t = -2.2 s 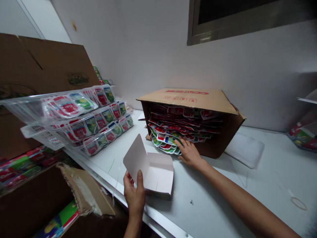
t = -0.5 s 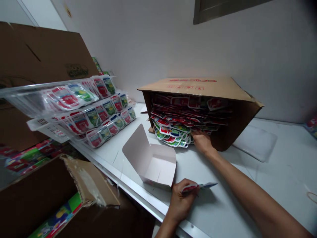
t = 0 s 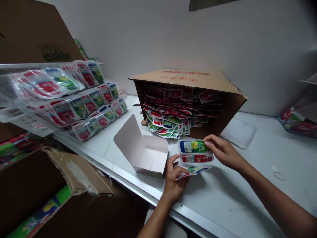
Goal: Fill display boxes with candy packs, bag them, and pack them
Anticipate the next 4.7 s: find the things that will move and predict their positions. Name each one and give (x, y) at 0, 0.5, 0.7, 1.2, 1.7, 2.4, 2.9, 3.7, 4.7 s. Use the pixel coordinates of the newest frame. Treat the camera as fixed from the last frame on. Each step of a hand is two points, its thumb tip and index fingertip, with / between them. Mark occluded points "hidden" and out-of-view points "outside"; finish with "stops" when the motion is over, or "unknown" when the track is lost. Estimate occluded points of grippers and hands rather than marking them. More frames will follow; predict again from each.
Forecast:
stack of red and green candy packs: (195, 170) (188, 172) (194, 174) (194, 173) (194, 175) (195, 172) (189, 171) (195, 173) (191, 174)
right hand: (206, 144)/(204, 145) (182, 168)/(180, 167) (181, 162)/(181, 163) (181, 136)/(179, 138) (180, 139)/(177, 139) (204, 144)/(203, 145) (189, 164)/(187, 164) (198, 141)/(195, 140) (183, 162)/(182, 165)

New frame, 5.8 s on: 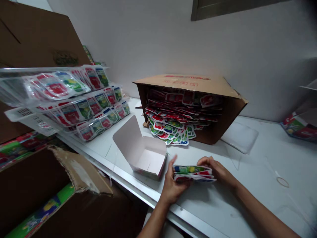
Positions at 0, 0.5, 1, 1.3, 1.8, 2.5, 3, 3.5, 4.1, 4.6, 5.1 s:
stack of red and green candy packs: (194, 173) (195, 176) (195, 175) (196, 180) (197, 178) (198, 179) (198, 179) (198, 176) (198, 176) (200, 174) (197, 177)
left hand: (193, 183)/(181, 162) (193, 185)/(189, 176) unknown
right hand: (205, 158)/(198, 164) (196, 145)/(194, 145) (208, 167)/(205, 172) (188, 143)/(185, 144) (202, 145)/(200, 146) (188, 161)/(186, 165) (188, 140)/(183, 138) (206, 147)/(204, 149) (184, 159)/(185, 162) (227, 158)/(208, 157) (202, 156)/(194, 158)

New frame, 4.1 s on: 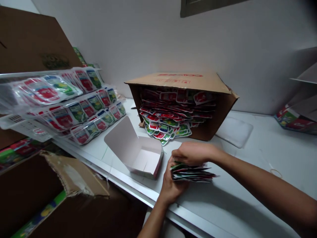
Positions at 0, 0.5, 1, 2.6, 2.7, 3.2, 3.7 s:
left hand: (188, 181)/(181, 166) (195, 186)/(181, 157) (191, 184)/(186, 171) (192, 190)/(187, 172) (192, 191)/(188, 171) (192, 190)/(187, 170) (192, 190)/(184, 165)
right hand: (177, 157)/(179, 160) (220, 153)/(202, 153) (196, 153)/(189, 155) (185, 146)/(185, 149) (187, 143)/(186, 139) (200, 143)/(196, 143) (206, 164)/(199, 167)

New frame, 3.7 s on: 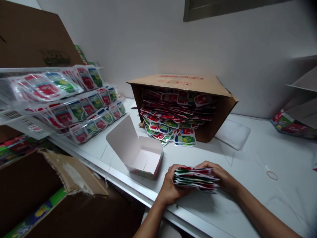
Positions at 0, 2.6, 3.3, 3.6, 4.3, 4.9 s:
right hand: (206, 165)/(198, 168) (199, 158)/(195, 166) (180, 137)/(178, 137) (175, 134)/(173, 136) (196, 130)/(199, 131) (200, 134)/(198, 133)

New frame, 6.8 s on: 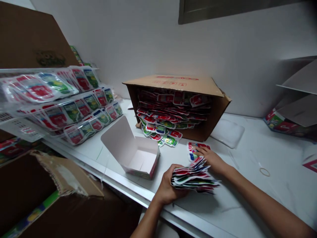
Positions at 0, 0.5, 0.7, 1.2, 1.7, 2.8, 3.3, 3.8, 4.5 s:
stack of red and green candy packs: (194, 178) (194, 177) (195, 179) (194, 179) (193, 175) (194, 170) (191, 169) (194, 171) (156, 146)
left hand: (189, 194)/(184, 171) (189, 192)/(182, 168) (189, 193)/(183, 169) (187, 194)/(182, 173) (188, 191)/(184, 170) (193, 188)/(179, 157) (191, 186)/(180, 159) (190, 193)/(181, 159) (164, 151)/(155, 143)
right hand: (198, 161)/(194, 154) (197, 152)/(192, 163) (195, 150)/(191, 161) (177, 144)/(172, 139) (187, 145)/(183, 146) (221, 159)/(202, 156) (227, 172)/(198, 161) (197, 189)/(193, 167) (165, 148)/(163, 134)

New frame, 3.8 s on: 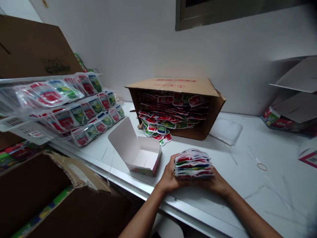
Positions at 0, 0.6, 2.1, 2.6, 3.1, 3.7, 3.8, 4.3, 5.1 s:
small display box with white interior and hinged lid: (140, 153) (140, 153) (133, 164) (141, 163) (158, 170) (170, 171) (172, 173) (173, 174) (169, 169)
stack of red and green candy packs: (193, 165) (158, 142) (137, 157) (139, 161) (153, 152) (164, 164) (165, 166) (165, 166) (163, 160)
left hand: (190, 184)/(181, 155) (165, 145)/(157, 139) (120, 168)/(105, 167) (125, 174)/(131, 168) (132, 164)/(140, 159) (145, 163)/(149, 156) (146, 163)/(159, 159) (154, 163)/(164, 165) (157, 187)/(160, 171)
right hand: (197, 181)/(193, 162) (166, 143)/(164, 131) (139, 153)/(136, 139) (149, 170)/(133, 160) (153, 174)/(147, 172) (155, 147)/(153, 145) (153, 150)/(153, 151) (152, 147)/(153, 150) (164, 124)/(163, 127)

